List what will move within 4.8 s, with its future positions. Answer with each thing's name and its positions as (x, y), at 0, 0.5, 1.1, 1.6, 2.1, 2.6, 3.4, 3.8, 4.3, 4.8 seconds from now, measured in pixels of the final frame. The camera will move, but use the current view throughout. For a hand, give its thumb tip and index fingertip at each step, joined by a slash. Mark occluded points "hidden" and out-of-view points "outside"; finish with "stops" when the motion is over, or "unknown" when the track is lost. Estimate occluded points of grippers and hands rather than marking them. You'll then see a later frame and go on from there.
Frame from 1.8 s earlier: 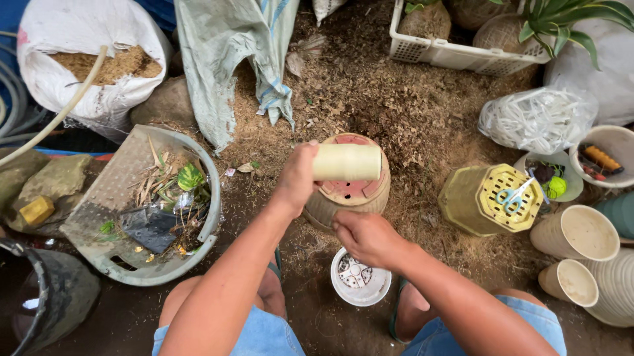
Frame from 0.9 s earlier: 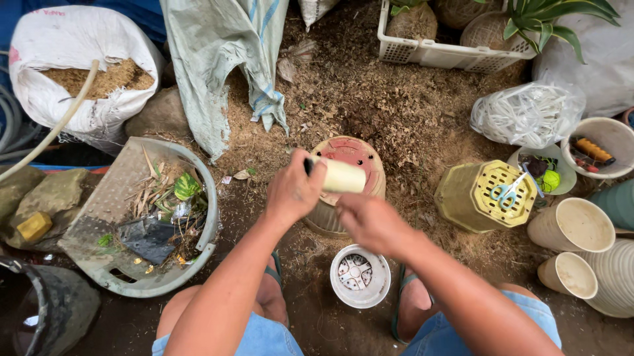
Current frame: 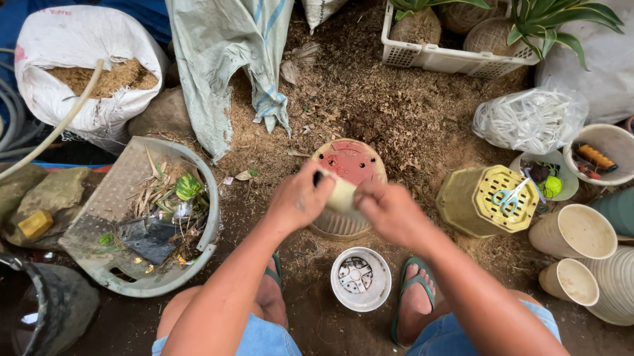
cream thread spool: (343, 195) (344, 187) (337, 173) (342, 229) (343, 221) (350, 216) (338, 209) (350, 250) (355, 246) (360, 219)
left hand: (325, 179)/(321, 181) (324, 173)/(318, 178) (307, 154)/(319, 163) (333, 190)/(327, 202) (323, 181)/(337, 196) (333, 182)/(340, 191) (328, 188)/(317, 183) (340, 208)/(339, 215) (326, 210)/(337, 213) (326, 185)/(337, 191)
right hand: (361, 203)/(358, 207) (357, 215)/(353, 216) (335, 231)/(335, 229) (369, 197)/(370, 203) (346, 213)/(341, 202) (343, 218)/(336, 211) (358, 210)/(353, 214) (372, 189)/(366, 193) (367, 195)/(363, 197) (358, 208)/(354, 202)

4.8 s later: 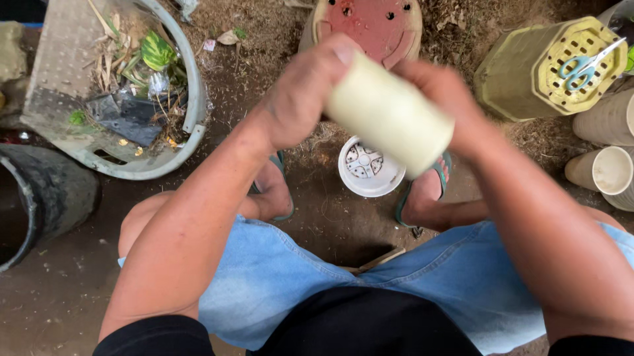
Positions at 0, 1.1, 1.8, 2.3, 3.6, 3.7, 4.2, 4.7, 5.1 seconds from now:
cream thread spool: (388, 113) (366, 48) (366, 142) (375, 41) outside (617, 28) (564, 42) (468, 70) (441, 36)
left hand: (342, 56)/(357, 69) (353, 43)/(326, 22) (353, 92)/(344, 97) (317, 41)/(334, 34) (374, 184)/(368, 178) (371, 180)/(368, 177) (342, 159)/(337, 156) (215, 107)/(198, 87) (414, 93)/(388, 69)
right hand: (383, 96)/(377, 88) (378, 105)/(368, 107) (408, 79)/(398, 86) (398, 87)/(388, 92) outside outside (602, 34)/(567, 31) (510, 45)/(474, 42) (478, 26)/(444, 24)

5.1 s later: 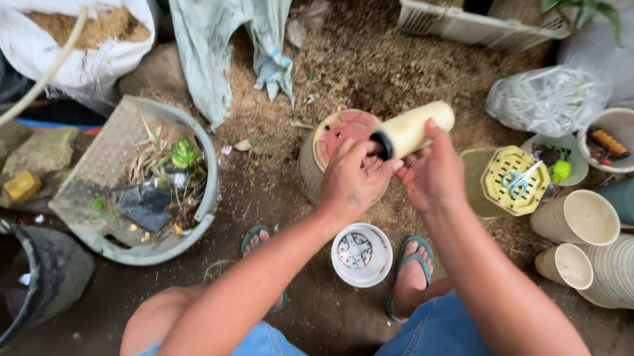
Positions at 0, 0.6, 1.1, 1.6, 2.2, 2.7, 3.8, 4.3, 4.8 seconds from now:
cream thread spool: (413, 130) (395, 135) (411, 133) (417, 129) (418, 125) (415, 123) (431, 131) (429, 135) (374, 152)
left hand: (397, 164)/(377, 148) (386, 156)/(382, 147) (384, 154)/(381, 147) (396, 151)/(386, 143) (374, 144)/(368, 140) (370, 150)/(362, 158) (244, 182)/(238, 185) (339, 249)/(338, 243) (327, 168)/(325, 137)
right hand: (436, 124)/(414, 123) (424, 126)/(400, 128) (437, 127)/(422, 130) (441, 128)/(433, 130) (418, 133)/(454, 121) (413, 126)/(451, 107) (458, 119)/(433, 117) (448, 129)/(431, 124) (367, 160)/(389, 130)

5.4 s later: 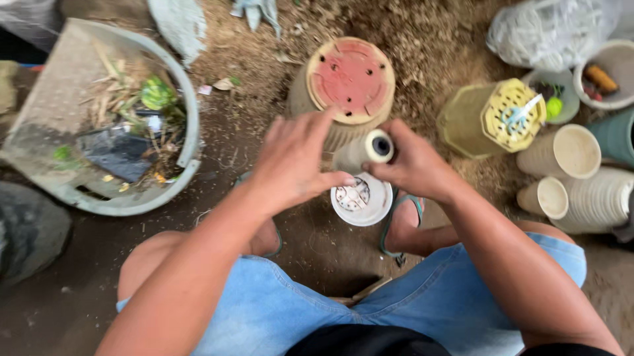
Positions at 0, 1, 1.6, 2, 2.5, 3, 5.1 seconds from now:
cream thread spool: (364, 152) (368, 180) (479, 148) (542, 190) (532, 185) hidden hidden
small white plastic pot: (362, 200) (373, 193) (491, 164) (540, 186) (531, 183) hidden hidden
left hand: (348, 185)/(328, 109) (281, 171)/(264, 118) (267, 191)/(261, 141) (177, 163)/(196, 171) (228, 208)/(241, 204) (176, 299)/(177, 277) outside
right hand: (369, 170)/(376, 140) (393, 188)/(404, 178) (528, 168)/(519, 165) (545, 209)/(538, 204) (515, 185)/(496, 185) (425, 47)/(397, 68) unknown

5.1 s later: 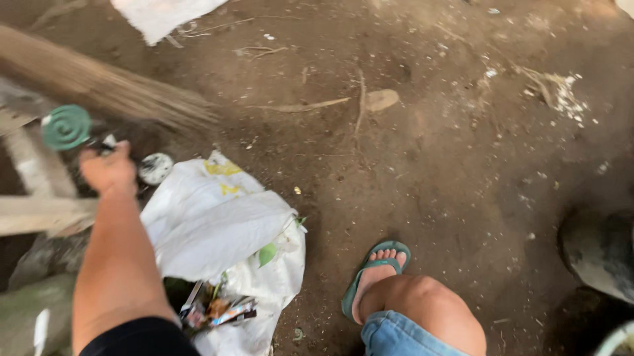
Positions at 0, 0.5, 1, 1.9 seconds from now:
green mosquito coil on a stand: (107, 147) (193, 80) outside (494, 117)

